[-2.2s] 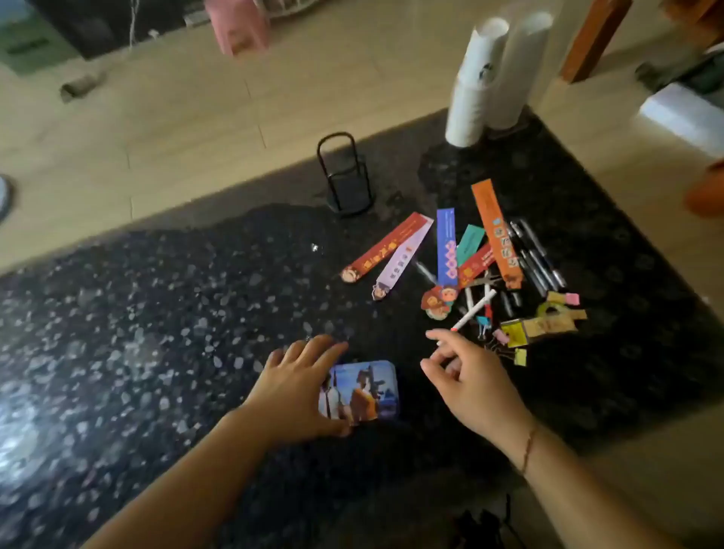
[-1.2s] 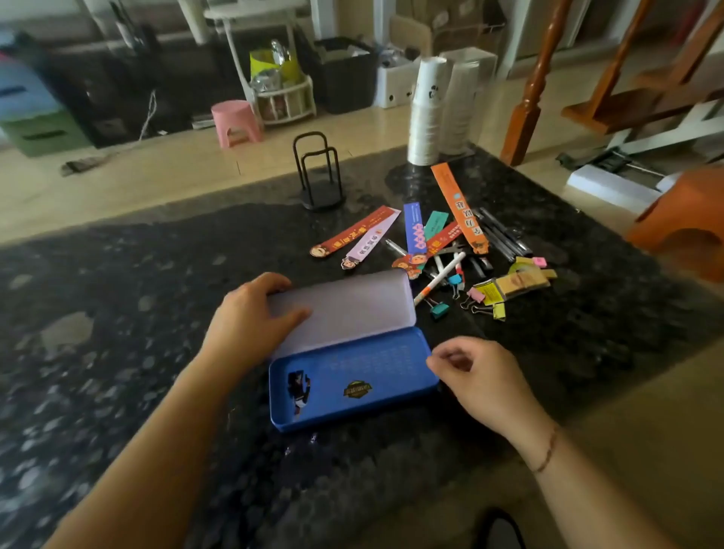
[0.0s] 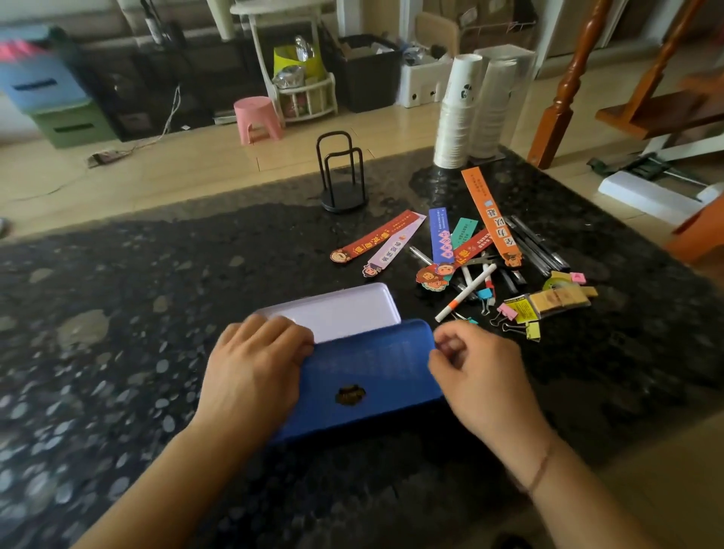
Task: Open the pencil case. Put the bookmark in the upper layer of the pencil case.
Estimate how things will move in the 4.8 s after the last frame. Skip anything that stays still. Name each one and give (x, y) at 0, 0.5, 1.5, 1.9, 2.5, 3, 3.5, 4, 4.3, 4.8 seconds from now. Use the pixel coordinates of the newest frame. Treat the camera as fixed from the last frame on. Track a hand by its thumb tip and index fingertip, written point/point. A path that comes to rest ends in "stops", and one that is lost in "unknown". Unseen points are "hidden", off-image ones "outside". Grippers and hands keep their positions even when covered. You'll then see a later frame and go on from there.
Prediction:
blue tin pencil case: (345, 362) (350, 391) (388, 378) stops
orange bookmark: (491, 215) (491, 215) (454, 208) (392, 341) (360, 340) (373, 308) (400, 355) (332, 369) (322, 371) (350, 381)
green bookmark: (460, 235) (460, 235) (460, 235) (460, 235) (460, 235) (371, 218) (425, 359) (351, 367) (339, 354) (369, 359)
red bookmark with girl figure: (467, 251) (467, 251) (467, 251) (467, 251) (467, 251) (334, 304) (352, 303) (380, 298) (379, 305) (384, 339)
left hand: (298, 348)/(304, 347) (335, 419)/(341, 403) (413, 331)/(411, 295) (377, 323)/(406, 322) (357, 333)/(363, 319) (363, 311)/(378, 293) (377, 318)/(385, 300) (323, 334)/(332, 315) (308, 324)/(320, 315) (342, 325)/(358, 322)
right hand: (431, 351)/(429, 346) (448, 418)/(445, 409) (507, 226)/(508, 225) (410, 252)/(397, 251) (441, 282)/(447, 286) (353, 216)/(373, 235) (329, 244)/(347, 264) (396, 280)/(389, 270) (384, 301)/(376, 286) (376, 308)/(386, 304)

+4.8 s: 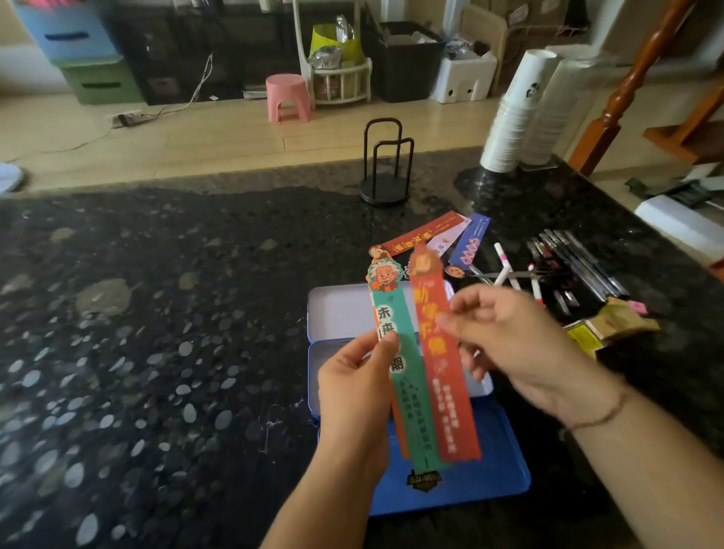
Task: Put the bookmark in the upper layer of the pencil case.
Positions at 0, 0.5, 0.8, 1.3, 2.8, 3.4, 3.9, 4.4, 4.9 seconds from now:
orange bookmark: (395, 396) (397, 420) (396, 426) hidden (361, 284) (351, 283) hidden hidden hidden
green bookmark: (404, 368) (390, 330) (384, 331) (398, 331) (371, 316) (366, 325) (367, 306) hidden hidden
red bookmark with girl figure: (442, 357) (417, 374) (414, 372) (422, 377) (413, 438) (393, 448) (404, 441) hidden hidden
blue bookmark: (467, 246) (467, 246) (473, 238) (457, 388) (394, 342) (362, 316) (362, 301) hidden hidden
lilac bookmark: (445, 239) (445, 239) (445, 239) (445, 239) (461, 266) (385, 347) (390, 343) hidden hidden
red bookmark with gold lettering: (416, 235) (416, 235) (416, 235) (416, 235) (416, 235) (403, 242) (444, 182) (456, 374) (409, 403)
left hand: (394, 334)/(412, 333) (405, 340)/(409, 333) (399, 336)/(404, 333) (416, 342)/(421, 341) (379, 327)/(397, 328) (381, 340)/(379, 319) (369, 319)/(392, 314) (454, 369)/(470, 338) (332, 323)/(343, 320)
right hand: (435, 320)/(447, 317) (463, 266)/(474, 271) (455, 272)/(453, 266) (434, 253)/(456, 275) (474, 198)/(475, 189) (402, 250)/(385, 225) (447, 146)/(455, 122) (484, 353)/(490, 316) (480, 429)/(452, 406)

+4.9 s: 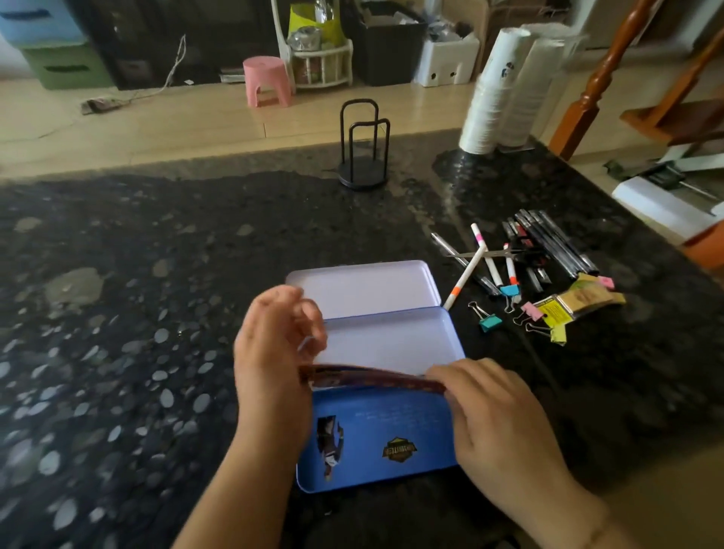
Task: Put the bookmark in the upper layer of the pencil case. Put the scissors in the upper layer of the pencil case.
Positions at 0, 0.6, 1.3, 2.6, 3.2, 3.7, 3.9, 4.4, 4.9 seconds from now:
red bookmark with gold lettering: (379, 377) (388, 370) (420, 347) (369, 341) (372, 337) (373, 337) (374, 338) (382, 341) (380, 343)
left hand: (301, 301)/(313, 299) (365, 328)/(383, 310) (470, 327)/(488, 370) (298, 339)/(303, 318) (310, 349)/(305, 336) (318, 355)/(310, 340) (312, 360)/(308, 352) (321, 359)/(314, 354) (303, 352)/(308, 347)
right hand: (450, 400)/(424, 379) (411, 380)/(397, 366) unknown

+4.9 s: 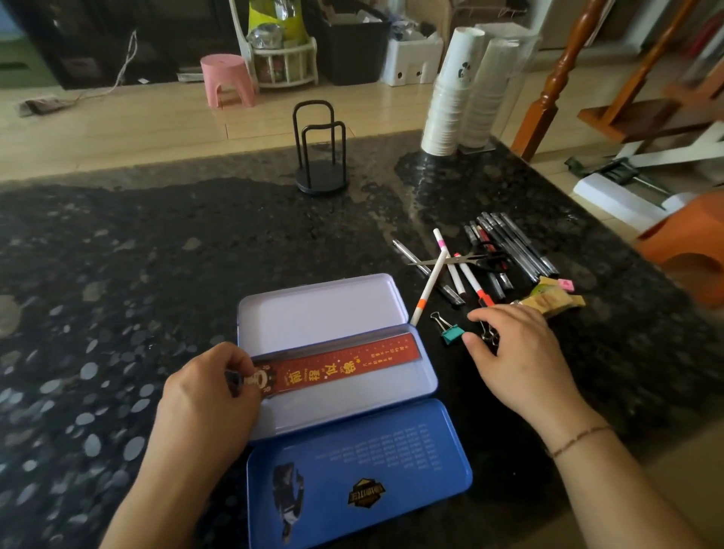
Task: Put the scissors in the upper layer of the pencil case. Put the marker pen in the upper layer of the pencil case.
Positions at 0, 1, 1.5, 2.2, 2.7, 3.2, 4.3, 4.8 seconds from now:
black-handled scissors: (467, 259) (498, 244) (329, 390) (303, 395) (312, 391) stops
white marker with red cap: (473, 281) (473, 281) (473, 281) (473, 281) (473, 281) (473, 281) (470, 273) (332, 362)
left hand: (250, 380)/(254, 376) (306, 335)/(294, 314) (298, 382)/(298, 355) (326, 431)/(311, 361) (311, 389)/(297, 354) (297, 410)/(301, 403) (271, 367)/(257, 321) (254, 367)/(253, 334)
right hand: (466, 335)/(467, 316) (492, 245)/(494, 243) (387, 351)/(391, 340) (351, 368)/(352, 367) (508, 353)/(505, 330) (512, 326)/(515, 319) (490, 289)/(495, 291) (374, 357)/(372, 368)

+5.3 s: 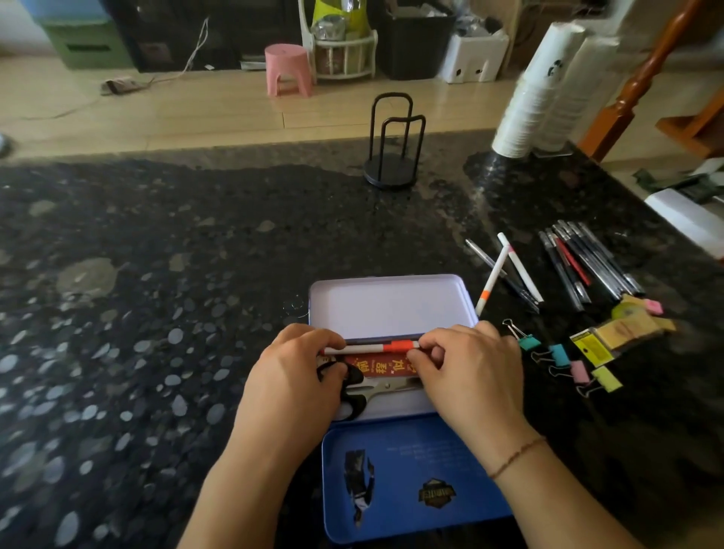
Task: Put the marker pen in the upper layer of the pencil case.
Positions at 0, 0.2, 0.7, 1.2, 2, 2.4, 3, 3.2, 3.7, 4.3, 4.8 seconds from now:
white marker with red cap: (371, 348) (368, 348) (381, 348) (374, 348) (387, 345) stops
white marker with orange band: (492, 280) (492, 280) (492, 280) (484, 275) (415, 347) stops
white marker with pink band: (520, 268) (520, 268) (520, 268) (520, 268) (520, 268) (520, 268) (520, 268) (526, 264) (521, 281) (550, 255) (417, 361)
left hand: (340, 359)/(344, 338) (341, 359)/(343, 342) (391, 395)/(368, 315) (334, 352)/(338, 305) (322, 351)/(335, 325) (349, 352)/(340, 326) (368, 355)/(346, 332) (368, 348)/(346, 332) (369, 350)/(347, 330) (361, 351)/(348, 334) (358, 347)/(347, 332)
right hand: (405, 344)/(416, 344) (408, 347)/(420, 352) (532, 336)/(527, 324) (486, 302)/(478, 303) (459, 341)/(457, 334) (442, 357)/(452, 344) (530, 307)/(527, 298) (528, 308)/(526, 296) (553, 316)/(561, 300) (587, 292)/(584, 284) (475, 366)/(467, 354)

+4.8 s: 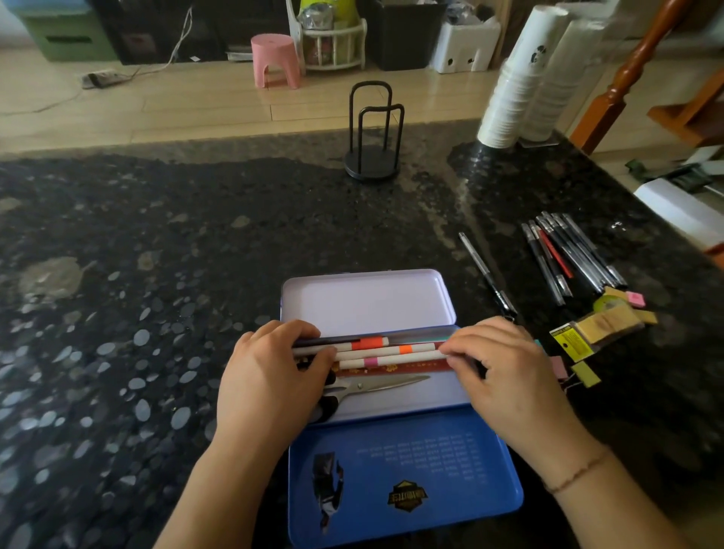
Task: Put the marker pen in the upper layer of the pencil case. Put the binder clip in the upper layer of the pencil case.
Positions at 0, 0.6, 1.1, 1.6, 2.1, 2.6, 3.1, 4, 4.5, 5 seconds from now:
light blue binder clip: (538, 351) (538, 351) (539, 349) (502, 319) (447, 341) (450, 338) stops
yellow binder clip: (585, 374) (585, 374) (585, 374) (585, 374) (585, 374) (585, 374) (591, 378) (466, 366) stops
left hand: (330, 346)/(319, 331) (363, 360)/(343, 322) (369, 361)/(372, 353) (379, 361)/(367, 356) (381, 368)/(367, 359) (385, 367)/(367, 353) (395, 358)/(373, 345) (419, 412)/(393, 337) (418, 419)/(396, 337) (422, 412)/(400, 332)
right hand: (451, 363)/(442, 351) (591, 339)/(574, 324) (532, 353)/(540, 344) (510, 321)/(506, 308) (451, 340)/(454, 326) (450, 337)/(454, 317) (590, 397)/(561, 362) (440, 367)/(460, 364) (440, 376)/(451, 354) (550, 380)/(548, 351)

